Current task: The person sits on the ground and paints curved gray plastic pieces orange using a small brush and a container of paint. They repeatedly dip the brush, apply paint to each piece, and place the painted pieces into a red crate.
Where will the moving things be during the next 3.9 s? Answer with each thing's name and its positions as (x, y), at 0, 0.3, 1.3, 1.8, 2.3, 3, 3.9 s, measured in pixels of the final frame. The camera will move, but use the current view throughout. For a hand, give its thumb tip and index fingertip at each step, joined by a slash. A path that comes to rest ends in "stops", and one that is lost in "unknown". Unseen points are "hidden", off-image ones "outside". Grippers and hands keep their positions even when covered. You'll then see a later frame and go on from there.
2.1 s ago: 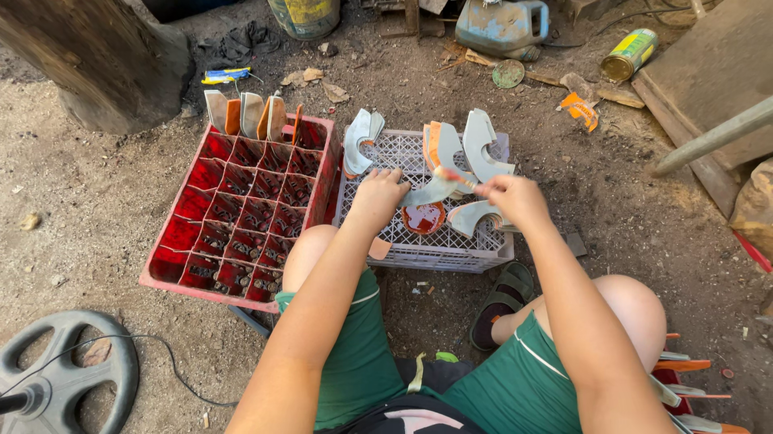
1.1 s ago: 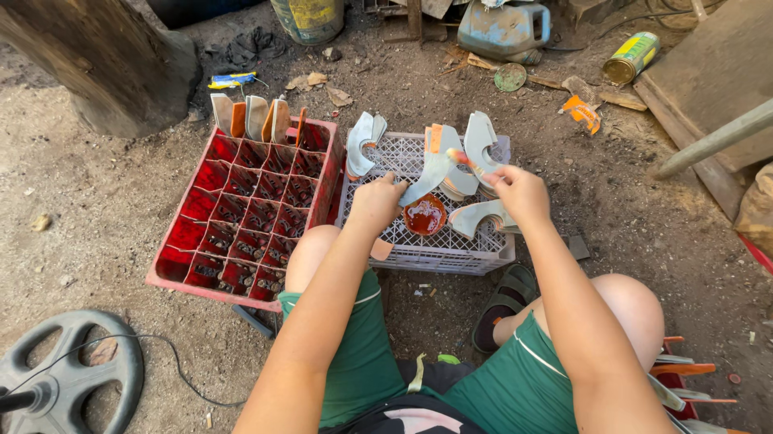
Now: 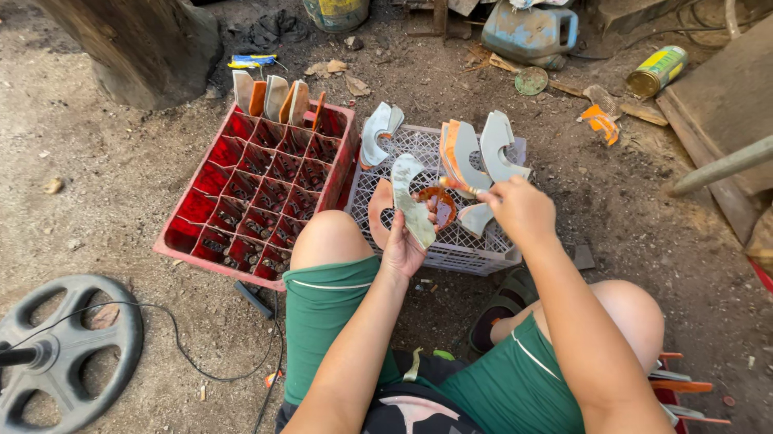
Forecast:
small blue and white brush: (466, 189) (455, 212) (445, 205) (467, 184) (477, 169) (475, 173) (497, 171)
curved gray plastic piece: (406, 200) (401, 199) (425, 211) stops
left hand: (396, 211)/(415, 198) (393, 210)/(409, 196) (409, 215)/(434, 209) stops
right hand: (481, 197)/(493, 197) (463, 217)/(475, 210) (467, 208)/(471, 206) (469, 201)/(471, 202) (481, 190)/(484, 195) (487, 185)/(492, 192) (499, 183)/(504, 177)

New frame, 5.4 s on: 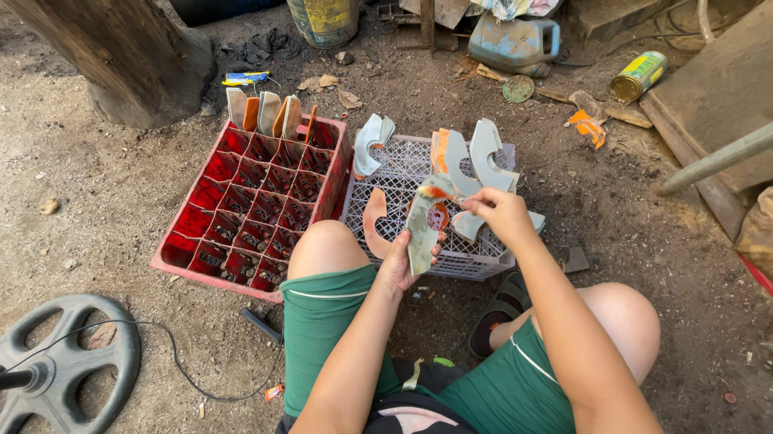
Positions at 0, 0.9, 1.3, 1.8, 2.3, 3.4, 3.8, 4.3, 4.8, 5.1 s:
small blue and white brush: (454, 199) (455, 193) (450, 216) (434, 216) (430, 210) stops
curved gray plastic piece: (420, 219) (409, 217) (369, 191) (362, 151) (346, 112) (328, 125) (327, 128) (321, 120) (318, 126) (318, 126)
left hand: (404, 227)/(435, 219) (396, 229)/(424, 217) (358, 201)/(376, 180) (332, 154)/(356, 139) (314, 110)/(334, 104) (313, 129)/(330, 126) (285, 140)/(286, 137) (278, 115)/(273, 116) (399, 177)/(392, 159) (390, 238)/(366, 216)
right hand: (473, 201)/(477, 198) (482, 196)/(482, 194) (474, 213)/(465, 208) (447, 208)/(441, 193) (404, 147)/(408, 139) (312, 98)/(319, 95) (311, 109)/(319, 103) (318, 94)/(326, 83) (432, 184)/(426, 175) (447, 200)/(446, 201)

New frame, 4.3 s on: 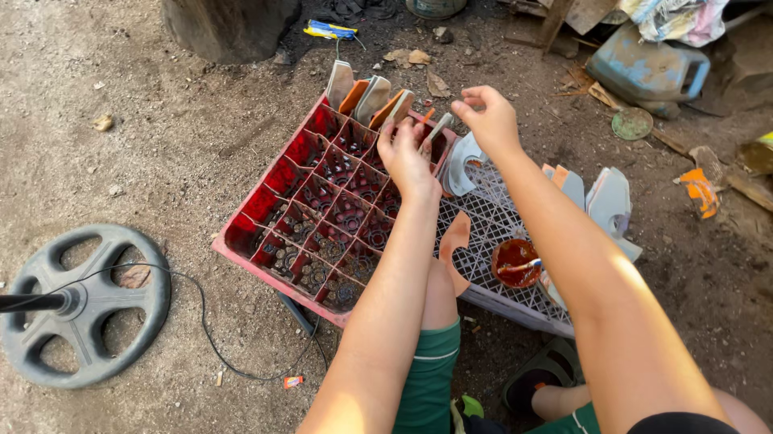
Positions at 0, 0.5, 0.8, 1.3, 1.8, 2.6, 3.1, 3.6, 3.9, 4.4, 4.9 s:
small blue and white brush: (525, 265) (525, 265) (531, 265) (532, 268) (597, 254) (608, 273) (570, 288) (589, 284) (597, 256) (579, 250) (574, 251)
curved orange plastic piece: (443, 245) (443, 245) (447, 238) (443, 240) (488, 178) (491, 193) (496, 193) (502, 193) (515, 203) (538, 210) (530, 204)
left hand: (407, 123)/(395, 118) (512, 227)/(511, 203) (470, 279)/(452, 249) (457, 268)/(444, 256) (492, 218)/(494, 203) (494, 212)/(494, 215) (502, 215)/(491, 210) (493, 207)/(496, 208) (509, 219)/(509, 219) (533, 232)/(531, 238) (520, 222)/(521, 231)
right hand: (455, 108)/(466, 94) (548, 246)/(544, 233) (550, 261)/(547, 261) (558, 268)/(551, 268) (633, 286)/(629, 283) (655, 306)/(643, 292) (600, 300)/(590, 291) (611, 306)/(613, 292) (605, 292)/(609, 266) (586, 288)/(587, 255) (597, 289)/(591, 254)

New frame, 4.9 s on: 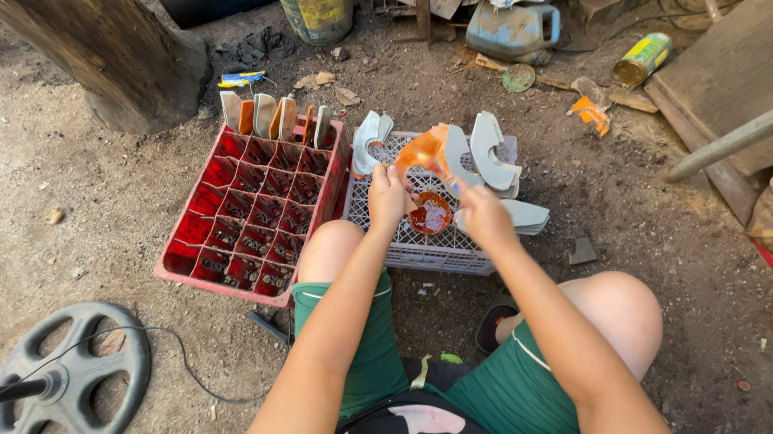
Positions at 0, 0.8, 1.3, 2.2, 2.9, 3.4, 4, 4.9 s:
small blue and white brush: (449, 176) (450, 178) (497, 150) (472, 162) (468, 167) (453, 180) (452, 181) (452, 166)
curved orange plastic piece: (414, 154) (418, 155) (427, 152) (435, 163) (442, 169) (438, 165) (429, 160) (419, 149)
left hand: (394, 166)/(400, 173) (392, 169)/(399, 173) (411, 170)/(413, 168) (410, 201)/(412, 181) (412, 202)/(418, 187) (416, 203)/(416, 182) (414, 194)/(403, 164) (390, 165)/(401, 169)
right hand: (476, 200)/(459, 173) (471, 202)/(463, 183) (507, 171)/(500, 168) (478, 186)/(478, 182) (471, 186)/(472, 181) (475, 185)/(474, 180) (464, 195)/(463, 189) (466, 187)/(466, 179)

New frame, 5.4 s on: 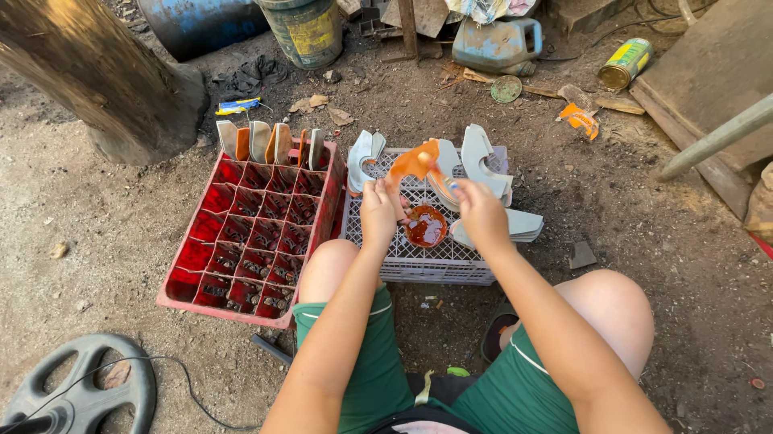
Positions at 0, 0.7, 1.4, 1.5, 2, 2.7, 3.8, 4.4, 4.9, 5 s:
small blue and white brush: (444, 177) (454, 173) (451, 172) (465, 168) (485, 168) (483, 151) (468, 178) (466, 183) (453, 204) (476, 179)
curved orange plastic piece: (409, 164) (409, 168) (416, 168) (418, 168) (409, 157) (434, 151) (437, 183) stops
left hand: (381, 182)/(390, 185) (375, 179)/(393, 185) (382, 179)/(397, 186) (383, 178)/(397, 185) (378, 179)/(389, 184) (407, 177)/(379, 168) (411, 210)/(410, 193) (401, 204)/(405, 195) stops
right hand: (459, 191)/(460, 183) (469, 192)/(464, 188) (460, 186)/(463, 181) (468, 181)/(471, 178) (493, 179)/(488, 181) (461, 176)/(462, 180) (474, 194)/(477, 196) (472, 206)/(470, 208) (474, 208)/(478, 211) (489, 193)/(495, 196)

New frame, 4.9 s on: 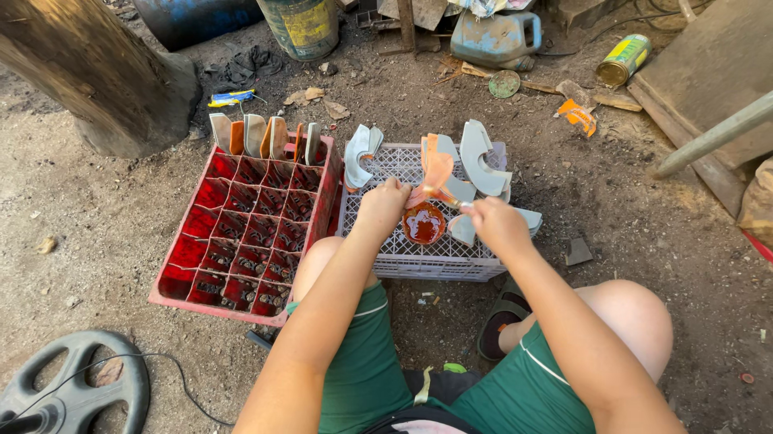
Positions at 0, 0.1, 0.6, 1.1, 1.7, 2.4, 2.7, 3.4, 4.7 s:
small blue and white brush: (452, 200) (476, 174) (478, 179) (481, 178) (459, 198) (451, 201) (471, 180) (451, 193) (460, 165)
curved orange plastic piece: (434, 178) (435, 177) (440, 190) (437, 187) (438, 191) (431, 179) (427, 180) (434, 179) (419, 191)
left hand: (399, 204)/(404, 192) (399, 203)/(405, 193) (399, 199)/(407, 191) (398, 201)/(403, 194) (399, 200)/(407, 191) (400, 203)/(402, 197) (399, 202)/(399, 195) (406, 205)/(409, 187) (403, 195)/(427, 191)
right hand: (474, 204)/(477, 207) (489, 188)/(495, 191) (487, 190)/(493, 187) (490, 194)/(493, 199) (480, 198)/(486, 205) (470, 203)/(476, 202) (482, 189)/(489, 190) (468, 197)/(473, 195) (465, 187)/(467, 196)

